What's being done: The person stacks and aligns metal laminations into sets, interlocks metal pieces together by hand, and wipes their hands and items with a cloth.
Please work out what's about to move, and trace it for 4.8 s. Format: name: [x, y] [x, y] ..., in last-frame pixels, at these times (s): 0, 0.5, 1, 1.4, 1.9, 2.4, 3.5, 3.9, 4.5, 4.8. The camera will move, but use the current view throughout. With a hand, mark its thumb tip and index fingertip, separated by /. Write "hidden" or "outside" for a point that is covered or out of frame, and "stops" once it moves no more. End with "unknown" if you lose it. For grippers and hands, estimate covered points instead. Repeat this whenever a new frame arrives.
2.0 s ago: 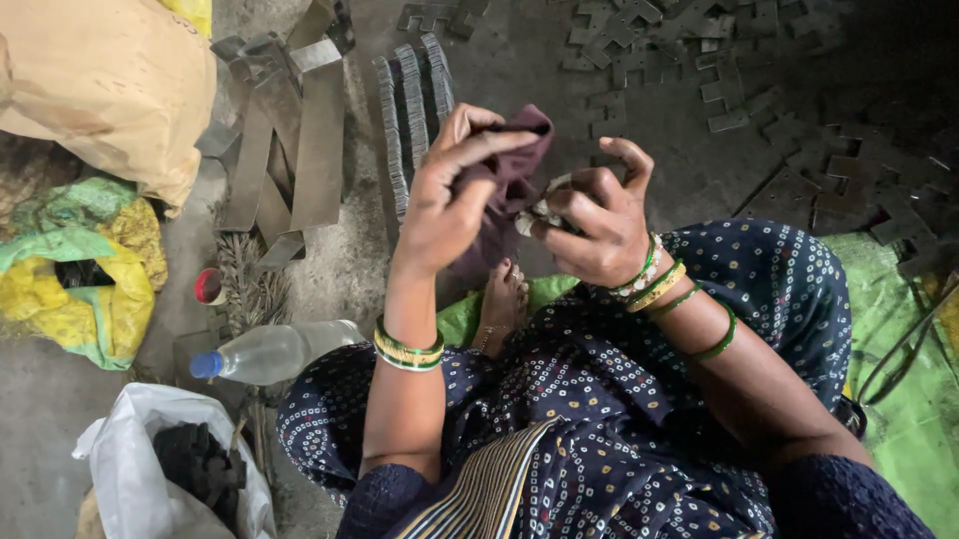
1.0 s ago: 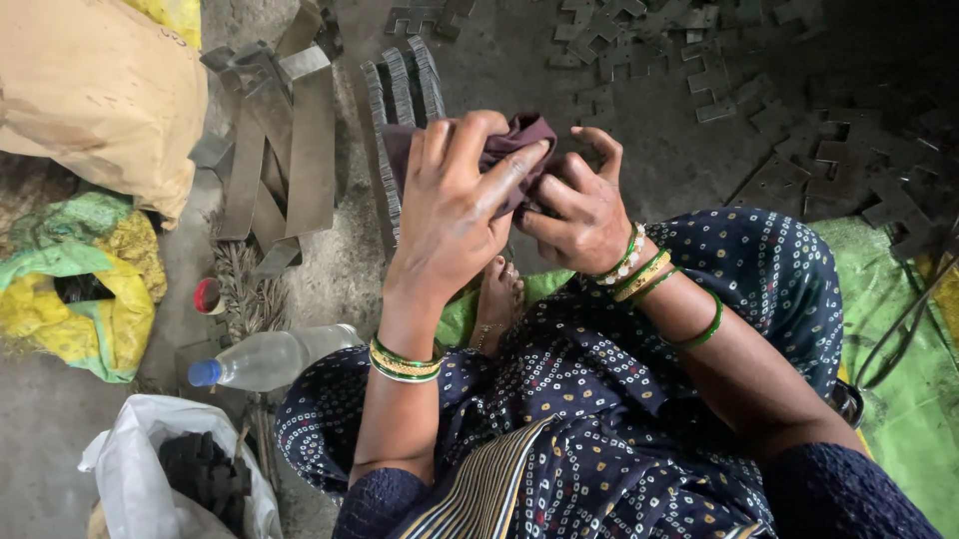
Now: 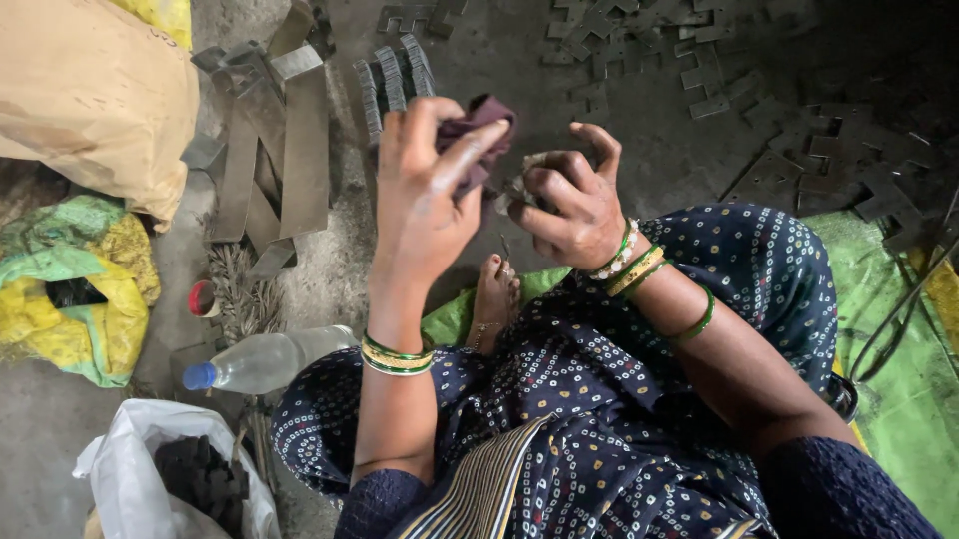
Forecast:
maroon cloth: [472, 147] [459, 170] [441, 177] [452, 198] [600, 263] outside [945, 408] stops
left hand: [469, 174]/[502, 124] [454, 158]/[476, 109] [434, 168]/[455, 118] [430, 169]/[456, 137] [521, 206]/[534, 170] [506, 99]/[510, 76] [704, 188]/[708, 127] [640, 219]/[659, 189] [626, 215]/[635, 203] [624, 213]/[632, 204]
right hand: [533, 219]/[510, 208] [513, 223]/[499, 176] [529, 199]/[526, 148] [652, 291]/[646, 165] [637, 358]/[728, 219] outside [672, 262]/[659, 231] [601, 274]/[578, 265] [582, 282]/[568, 265] [585, 287]/[567, 260]

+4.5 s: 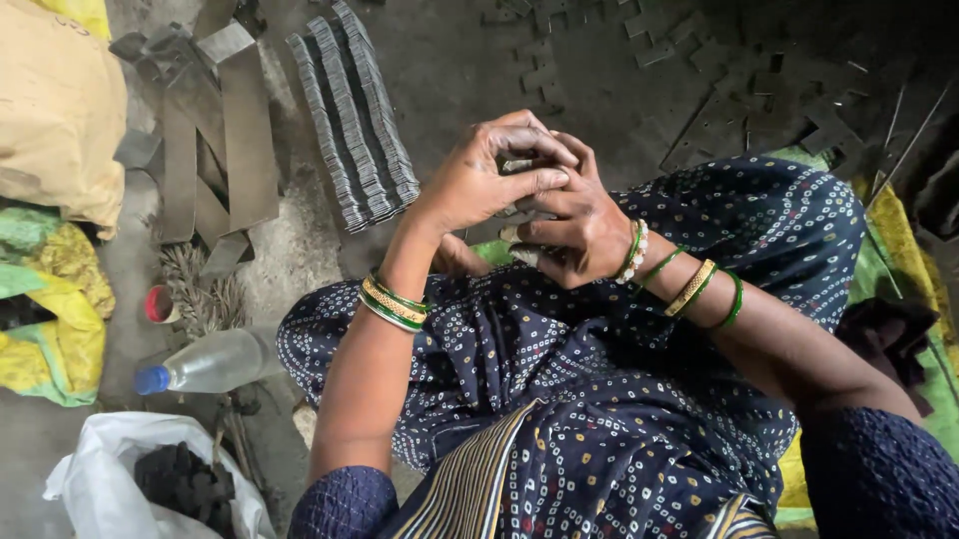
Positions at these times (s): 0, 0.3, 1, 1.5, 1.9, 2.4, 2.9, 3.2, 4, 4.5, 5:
right hand: [530, 252]/[511, 238] [534, 258]/[509, 233] [532, 260]/[511, 236] [534, 262]/[512, 236] [541, 265]/[514, 235] [537, 262]/[512, 234] [535, 264]/[516, 235] [542, 263]/[515, 232] [536, 252]/[521, 225] [541, 249]/[522, 222] [535, 247]/[528, 220]

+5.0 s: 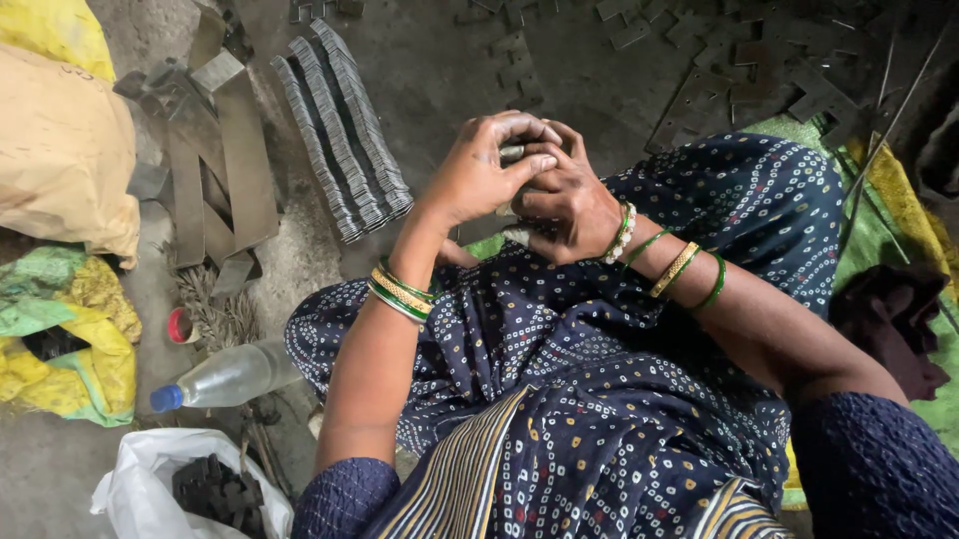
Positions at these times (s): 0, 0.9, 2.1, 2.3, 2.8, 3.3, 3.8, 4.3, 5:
E-shaped metal lamination: hidden [531, 196] [531, 196] [531, 196] [531, 196] [531, 196] [514, 211] [516, 208] [479, 162]
E-shaped metal lamination: hidden hidden hidden hidden hidden hidden [678, 48] [609, 65] [515, 90]
left hand: [546, 158]/[550, 143] [501, 167]/[485, 138] [523, 242]/[536, 234] [519, 230]/[532, 214] [547, 197]/[551, 175] [559, 189]/[553, 173] [547, 221]/[540, 195] [546, 235]/[537, 187] [522, 186]/[532, 151]
right hand: [524, 238]/[514, 212] [551, 197]/[546, 167] [674, 43]/outside [669, 58]/[683, 18] [685, 64]/[697, 31] [707, 76]/[731, 57] [668, 54]/[694, 24] [656, 72]/[656, 29] [725, 111]/[723, 63]

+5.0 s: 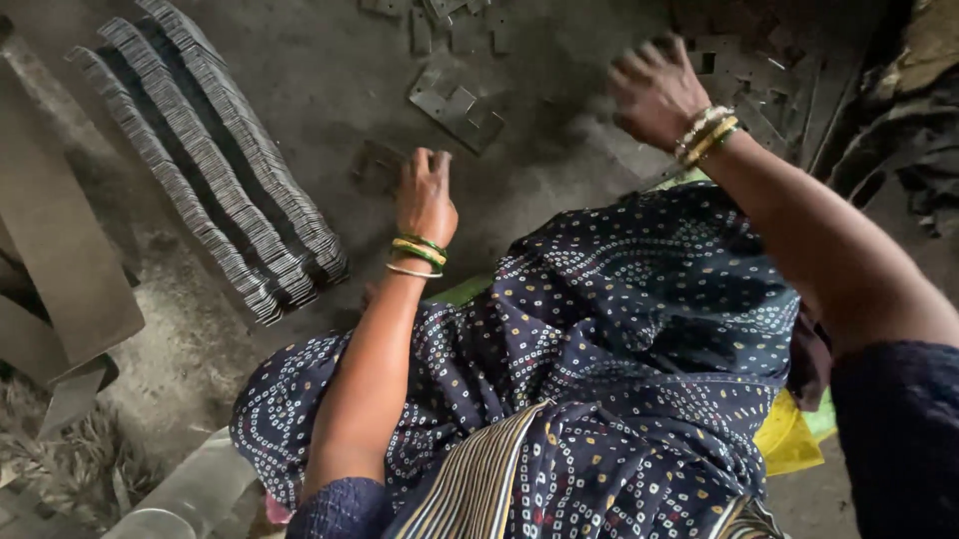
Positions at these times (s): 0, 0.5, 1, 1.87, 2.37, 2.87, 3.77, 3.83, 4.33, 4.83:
E-shaped metal lamination: [393, 171] [385, 149] stops
E-shaped metal lamination: [617, 102] [560, 81] [499, 58] stops
E-shaped metal lamination: hidden hidden [700, 53] [557, 54] stops
left hand: [438, 194]/[446, 156] [460, 192]/[450, 156] [459, 191]/[451, 159] [462, 201]/[460, 164] stops
right hand: [618, 112]/[613, 67] [760, 19]/[778, 5] [683, 48]/[720, 28] unknown

